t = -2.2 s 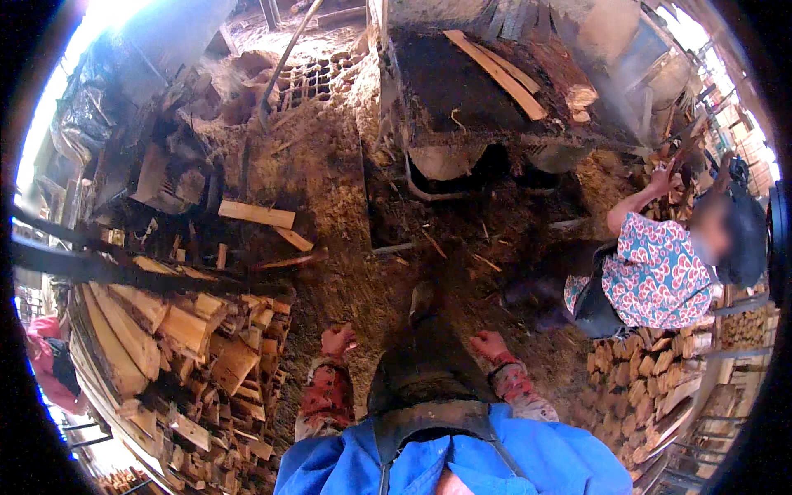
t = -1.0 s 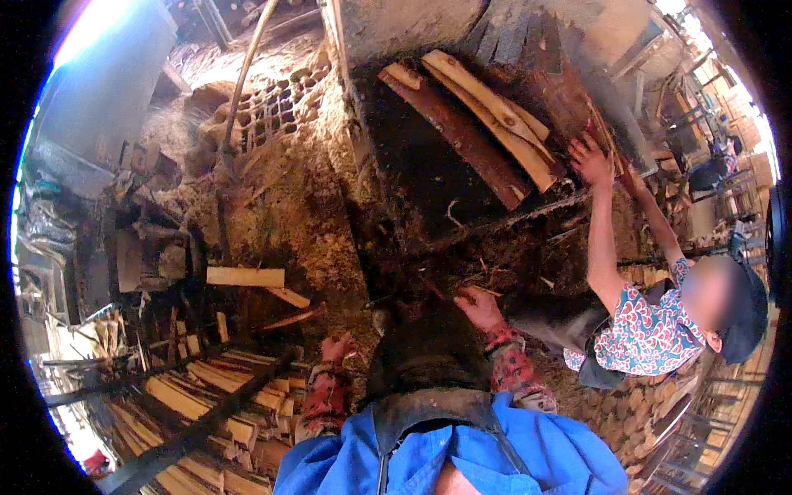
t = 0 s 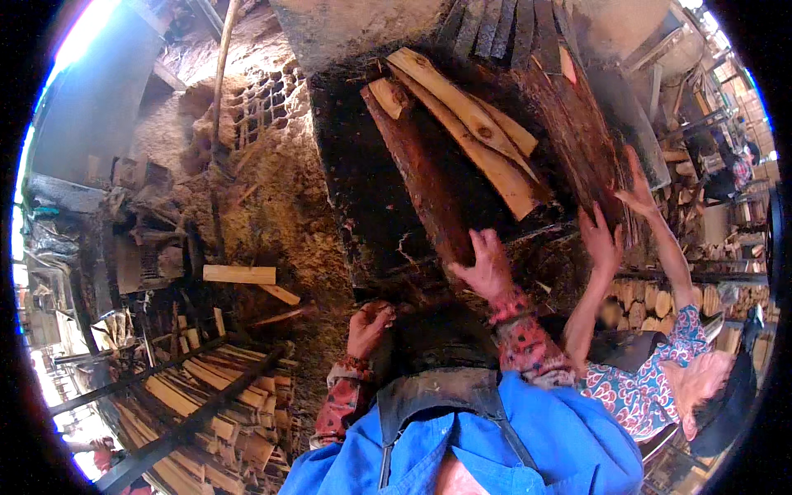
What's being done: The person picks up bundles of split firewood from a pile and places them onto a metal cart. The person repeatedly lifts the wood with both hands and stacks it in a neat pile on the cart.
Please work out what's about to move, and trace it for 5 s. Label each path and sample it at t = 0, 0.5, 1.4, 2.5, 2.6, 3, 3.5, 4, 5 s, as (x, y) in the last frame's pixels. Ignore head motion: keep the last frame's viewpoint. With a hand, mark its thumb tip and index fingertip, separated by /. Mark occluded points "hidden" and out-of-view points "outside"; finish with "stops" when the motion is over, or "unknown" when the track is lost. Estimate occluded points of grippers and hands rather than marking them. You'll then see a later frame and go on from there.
bundle of bark-covered wood slabs: (421, 179) (434, 192) (437, 178) (474, 135) (475, 136) (462, 135) (432, 177) (408, 246) (393, 243)
left hand: (386, 310)/(386, 304) (435, 292)/(432, 284) (418, 294)/(410, 283) (420, 289)/(415, 285) (419, 289)/(416, 284) (405, 298)/(400, 292) (396, 299)/(397, 295) (378, 280)/(400, 278) (385, 272)/(384, 260)
right hand: (453, 265)/(474, 230) (481, 258)/(493, 242) (499, 225)/(507, 212) (535, 189)/(546, 174) (534, 182)/(546, 163) (471, 106)/(487, 93) (440, 185)/(465, 152) (405, 263)/(436, 222) (447, 236)/(464, 213)

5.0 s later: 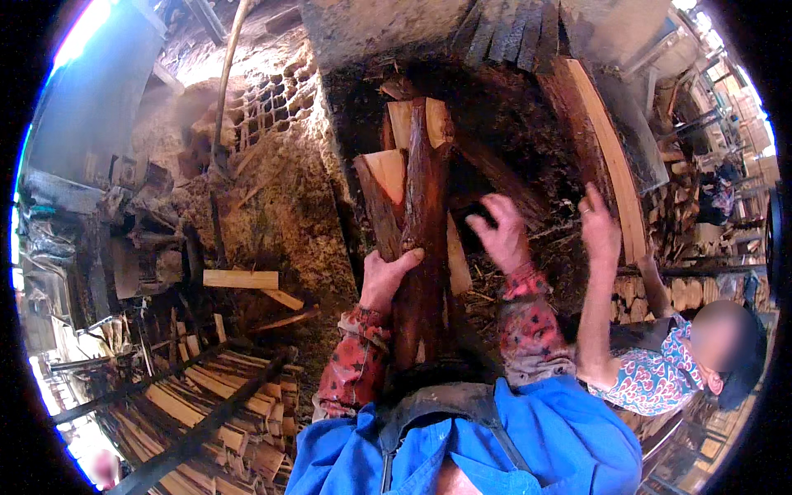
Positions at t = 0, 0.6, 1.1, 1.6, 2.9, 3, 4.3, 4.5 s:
bundle of bark-covered wood slabs: (417, 229) (425, 197) (421, 185) (420, 199) (404, 193) (403, 195) (408, 195) (413, 192)
dark bark-covered wood slab: (497, 171) (497, 171) (500, 152) (511, 165) (427, 170) (425, 172) (430, 176) (436, 176)
narrow pale-faced wood slab: hidden (481, 179) (481, 179) (481, 179) (477, 119) (477, 119) (457, 169) (463, 171)
left hand: (419, 251)/(415, 242) (432, 208)/(424, 204) (434, 196)/(425, 199) (427, 208)/(418, 217) (423, 196)/(414, 198) (423, 196)/(415, 198) (416, 203)/(413, 205) (428, 201)/(417, 204)
right hand: (472, 219)/(486, 199) (492, 241)/(505, 214) (536, 234)/(558, 202) (534, 258)/(558, 225) (530, 181)/(534, 171) (529, 182)/(532, 173) (612, 167)/(617, 161) (607, 199)/(612, 195)

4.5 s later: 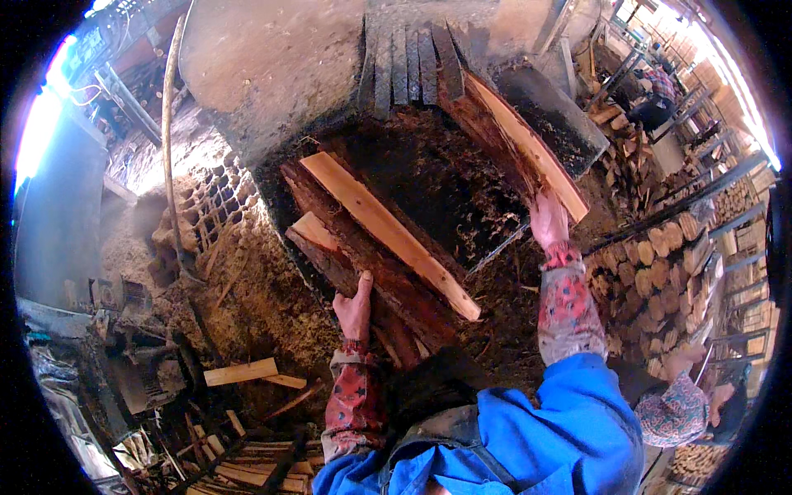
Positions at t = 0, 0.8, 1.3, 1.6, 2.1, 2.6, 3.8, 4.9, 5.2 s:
dark bark-covered wood slab: (366, 250) (357, 238) (355, 243) (353, 242) (354, 239) (356, 238) (361, 247) (368, 249) (366, 251)
narrow pale-faced wood slab: (391, 233) (375, 215) (374, 218) (371, 218) (373, 214) (374, 215) (388, 229) (364, 196) (357, 194)
flat wood slab with tan face and bark back: hidden hidden (459, 119) (459, 119) (459, 119) (459, 119) (498, 132) (389, 208) (398, 207)
right hand: (533, 203)/(537, 197) (415, 288)/(419, 270) (412, 292)/(416, 271) (411, 292)/(415, 272) (412, 290)/(416, 270) (413, 287)/(417, 266) (536, 185)/(543, 181) (456, 260)/(463, 238) (466, 246)/(474, 222)

